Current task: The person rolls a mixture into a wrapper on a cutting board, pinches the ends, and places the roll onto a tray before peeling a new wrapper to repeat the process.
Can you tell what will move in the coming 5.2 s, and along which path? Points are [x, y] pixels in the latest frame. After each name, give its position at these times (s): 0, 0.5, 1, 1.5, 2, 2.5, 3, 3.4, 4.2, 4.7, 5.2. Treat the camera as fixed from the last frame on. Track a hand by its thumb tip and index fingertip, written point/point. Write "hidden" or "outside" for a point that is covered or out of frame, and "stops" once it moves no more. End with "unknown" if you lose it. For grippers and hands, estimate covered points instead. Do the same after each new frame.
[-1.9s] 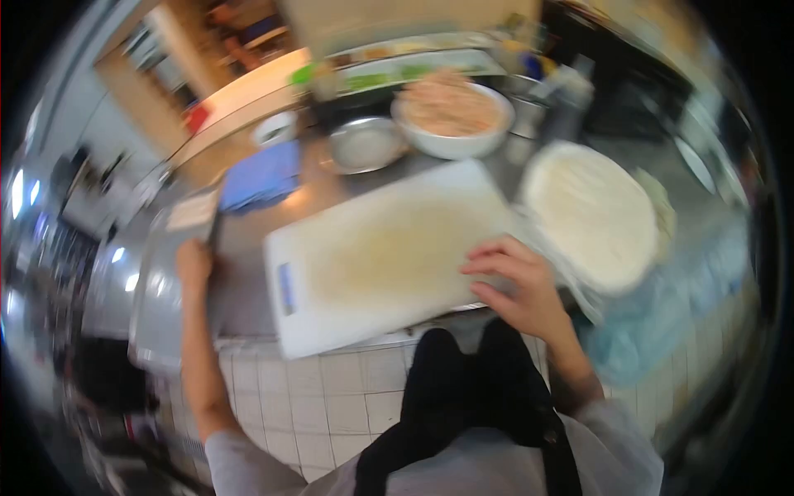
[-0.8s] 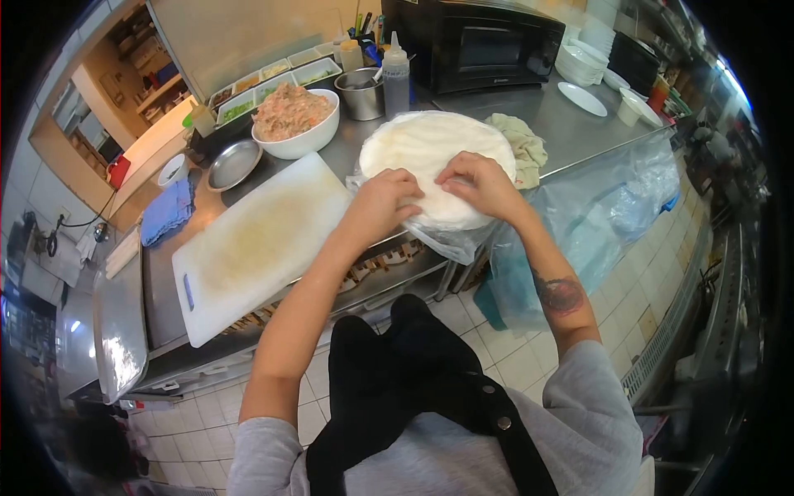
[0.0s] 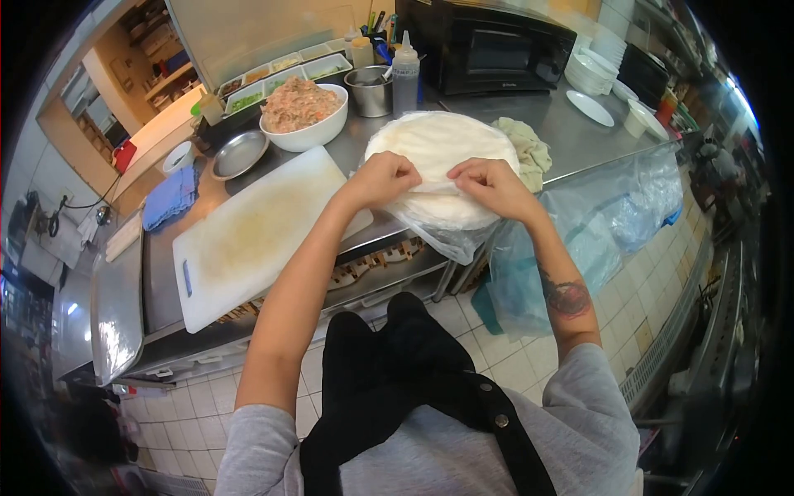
thin round white wrapper: [442, 153] [441, 153] [441, 149] [428, 143] [475, 92] [526, 44] [280, 228] [280, 239] [261, 244] stops
left hand: [415, 182]/[414, 183] [418, 202]/[417, 194] [420, 203]/[421, 197] [419, 220]/[419, 215] [469, 186]/[447, 145] [470, 183]/[449, 148] [205, 250]/[228, 222] [224, 267]/[220, 248] [195, 274]/[189, 259] [207, 277]/[201, 257] [209, 277]/[205, 257]
right hand: [459, 186]/[453, 188] [459, 183]/[461, 186] [437, 192]/[438, 189] [451, 124]/[450, 134] [522, 66]/[504, 64] [541, 13]/[528, 14] [350, 157]/[338, 164] [319, 188]/[338, 182] [240, 180]/[246, 170] [232, 192]/[241, 188] [275, 240]/[296, 185]

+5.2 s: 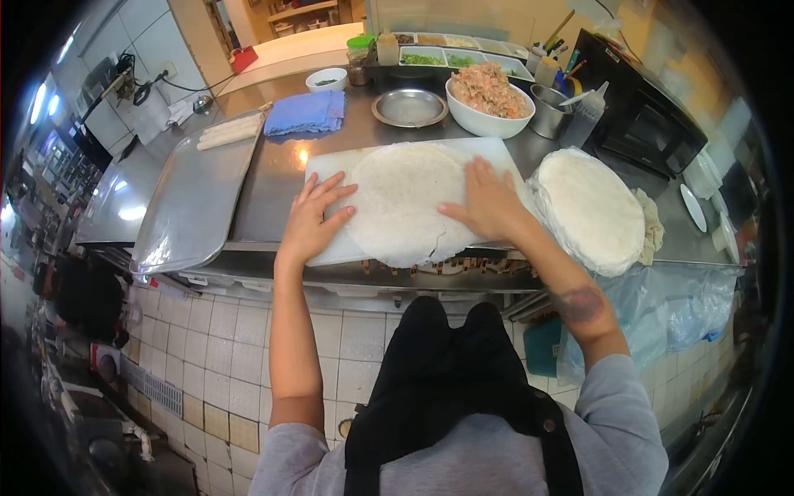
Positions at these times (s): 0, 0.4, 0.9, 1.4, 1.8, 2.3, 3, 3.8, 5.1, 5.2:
portion of pink minced filling: hidden hidden hidden hidden hidden hidden [486, 88] [496, 72] [415, 208] [415, 208]
left hand: [351, 212]/[353, 189] [339, 203]/[334, 171] [321, 198]/[318, 166] [319, 188]/[317, 166] [319, 185]/[318, 169] [320, 188]/[320, 170] [322, 195]/[322, 173] [324, 198]/[322, 176] [396, 214]/[391, 190] [396, 214]/[391, 190]
right hand: [443, 207]/[475, 165] [412, 136]/[422, 126] [365, 228]/[355, 181] [347, 235]/[338, 211] [482, 61]/[489, 52] [469, 75]/[481, 75] [491, 95]/[493, 85] [499, 79]/[496, 69] [496, 119]/[498, 109] [497, 131]/[504, 118]

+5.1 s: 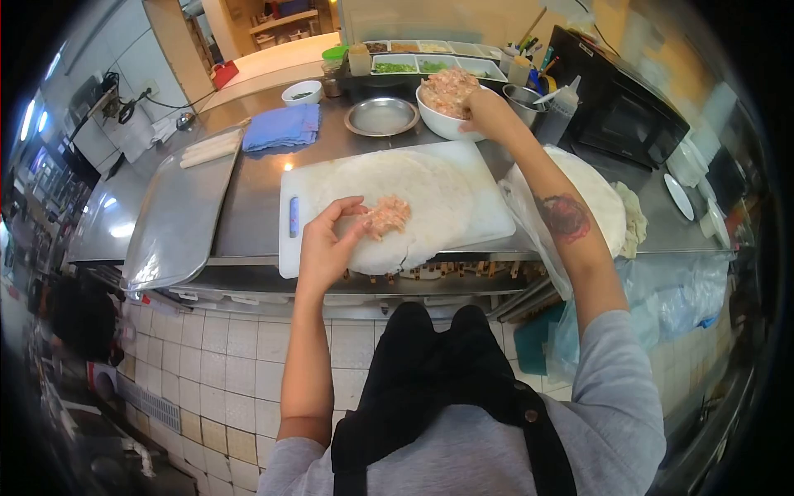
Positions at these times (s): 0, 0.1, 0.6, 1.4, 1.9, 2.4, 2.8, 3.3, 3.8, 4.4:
left hand: [366, 224]/[360, 201] [366, 224]/[360, 200] [365, 223]/[359, 202] [359, 221]/[355, 203] [357, 221]/[355, 204] [355, 220]/[354, 203] [378, 246]/[368, 202] [374, 230]/[367, 209] [379, 222]/[378, 203] [365, 229]/[362, 206]
right hand: [466, 122]/[468, 112] [468, 134]/[475, 121] [464, 123]/[469, 108] [402, 179]/[391, 174] [412, 152]/[412, 129] [458, 120]/[463, 106] [391, 233]/[382, 207] [387, 233]/[379, 210] [397, 227]/[387, 201] [384, 224]/[382, 208]

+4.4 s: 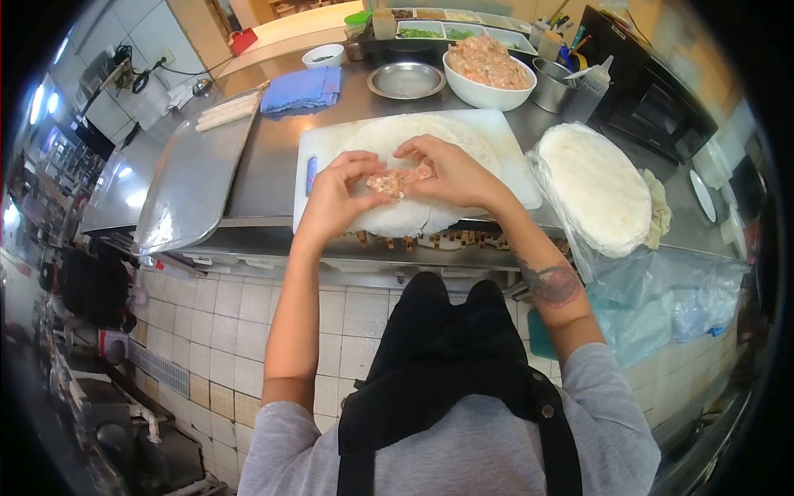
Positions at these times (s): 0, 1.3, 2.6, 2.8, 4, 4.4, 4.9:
portion of pink minced filling: [398, 181] [391, 181] [428, 178] [432, 175] [438, 181] [392, 186] [432, 182]
left hand: [386, 190]/[383, 167] [390, 190]/[384, 176] [429, 193]/[425, 170] [433, 191]/[428, 167] [446, 188]/[443, 175] [470, 186]/[467, 169] [404, 192]/[407, 176]
right hand: [406, 187]/[404, 170] [398, 186]/[394, 168] [446, 172]/[447, 167] [447, 173]/[446, 155] [463, 174]/[457, 163] [471, 178]/[468, 168] [471, 193]/[462, 171]

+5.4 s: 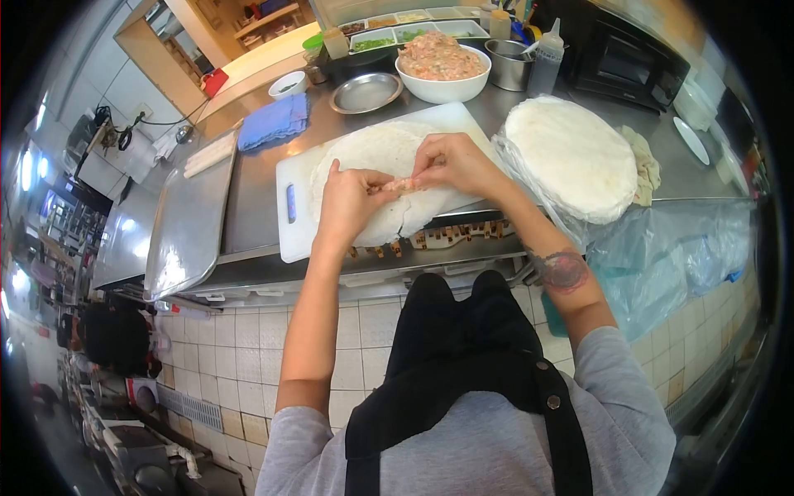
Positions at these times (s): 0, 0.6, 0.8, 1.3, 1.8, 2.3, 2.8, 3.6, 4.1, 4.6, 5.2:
left hand: [395, 196]/[393, 186] [390, 189]/[385, 181] [387, 191]/[382, 178] [319, 204]/[309, 186] [364, 203]/[354, 179] [396, 192]/[392, 179] [403, 196]/[401, 180] [343, 219]/[343, 195] [332, 215]/[330, 202] [350, 213]/[343, 194] [320, 196]/[319, 177]
right hand: [420, 184]/[419, 176] [412, 180]/[416, 170] [426, 109]/[429, 97] [479, 84]/[468, 75] [416, 174]/[406, 168] [422, 174]/[417, 159] [422, 192]/[414, 174] [451, 182]/[439, 161] [456, 172]/[450, 162] [475, 86]/[476, 74] [463, 91]/[460, 78]

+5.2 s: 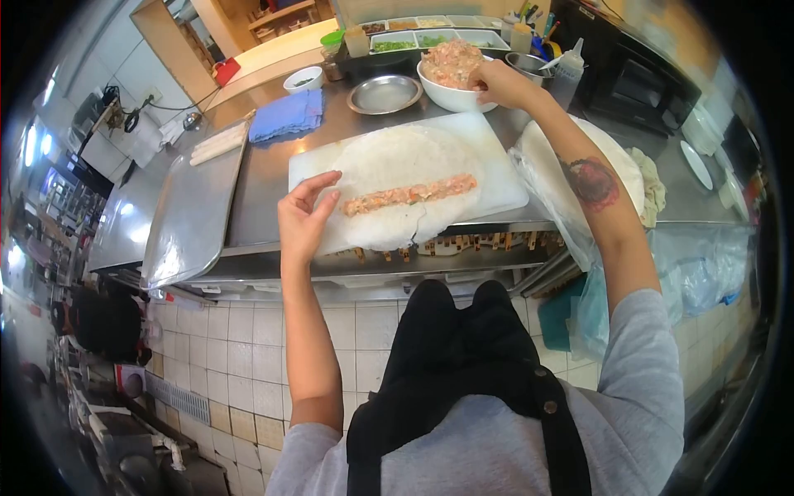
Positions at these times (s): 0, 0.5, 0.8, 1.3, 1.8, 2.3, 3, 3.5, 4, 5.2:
portion of pink minced filling: [409, 195] [409, 195] [382, 203] [396, 197] [395, 196] [383, 197] [401, 196] [407, 193] [426, 187] [405, 194]
left hand: [336, 195]/[336, 176] [334, 192]/[332, 174] [366, 204]/[362, 193] [381, 206]/[374, 186] [370, 206]/[370, 191] [363, 208]/[362, 191] [346, 215]/[352, 195] [399, 204]/[401, 188] [426, 195]/[423, 179] [360, 217]/[359, 198]
right hand: [483, 102]/[481, 89] [393, 170]/[381, 164] [377, 198]/[374, 190] [402, 192]/[399, 185] [409, 199]/[410, 188] [379, 214]/[380, 190] [433, 205]/[424, 184] [417, 205]/[409, 185] [459, 192]/[455, 175] [466, 194]/[450, 171]

